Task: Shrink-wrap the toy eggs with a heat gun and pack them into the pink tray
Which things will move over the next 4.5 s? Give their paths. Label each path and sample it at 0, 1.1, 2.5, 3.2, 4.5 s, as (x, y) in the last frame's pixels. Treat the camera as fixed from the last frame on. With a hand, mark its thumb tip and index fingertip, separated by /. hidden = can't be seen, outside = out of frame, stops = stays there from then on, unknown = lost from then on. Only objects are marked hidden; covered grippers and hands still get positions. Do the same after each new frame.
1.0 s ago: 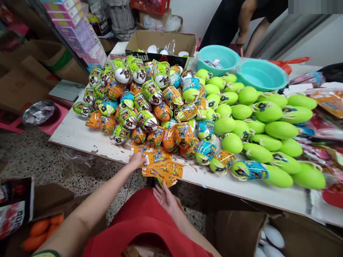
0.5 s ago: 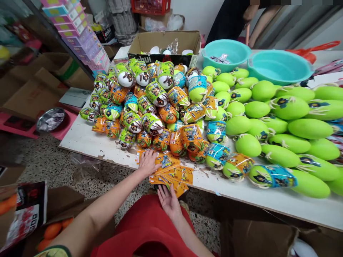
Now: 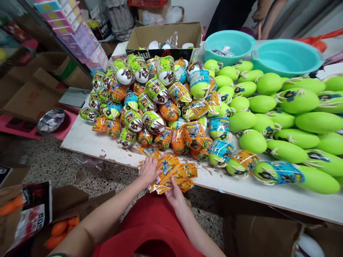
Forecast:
bunch of orange shrink sleeves: (171, 173) (174, 182) (183, 184) (185, 186) (268, 190)
orange shrink sleeve: (147, 151) (153, 157) (153, 157) (155, 164) hidden
left hand: (161, 170)/(156, 162) (154, 157)/(155, 152) (151, 155)/(151, 150) (159, 164)/(159, 161) (266, 174)/(247, 162)
right hand: (172, 176)/(169, 175) (177, 184)/(176, 180) (181, 185)/(183, 183) (183, 189)/(182, 182) (284, 189)/(267, 172)

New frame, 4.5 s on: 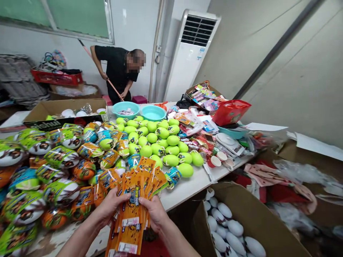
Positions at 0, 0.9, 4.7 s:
bunch of orange shrink sleeves: (134, 203) (194, 140) (190, 114)
left hand: (134, 193)/(132, 188) (192, 137)/(189, 136) (192, 112)/(185, 112)
right hand: (137, 198)/(137, 190) (199, 138)/(193, 136) (191, 115)/(190, 113)

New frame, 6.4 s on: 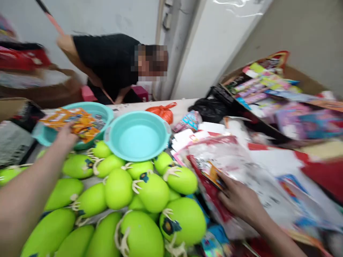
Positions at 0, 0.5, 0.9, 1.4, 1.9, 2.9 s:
bunch of orange shrink sleeves: hidden hidden (129, 179) (210, 189) (179, 184) (129, 212)
orange shrink sleeve: (212, 175) (218, 185) (231, 184) (255, 175) hidden hidden
right hand: (225, 193)/(218, 175) (221, 203)/(221, 175) (237, 186)/(240, 184) (263, 172)/(255, 157) (204, 181)/(192, 163) (233, 214)/(233, 203)

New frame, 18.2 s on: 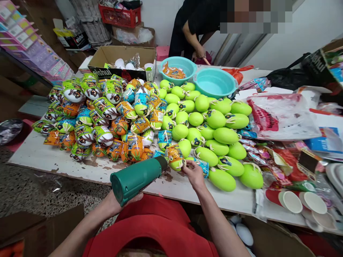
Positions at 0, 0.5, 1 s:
green heat gun: (137, 178) (129, 174) (134, 172)
green toy egg in orange sleeve: (175, 157) (164, 147) (162, 142)
left hand: (142, 194)/(140, 188) (138, 186)/(135, 185) (143, 184)/(140, 179)
right hand: (181, 165)/(183, 162) (175, 153)/(172, 149) (174, 150)/(171, 146)

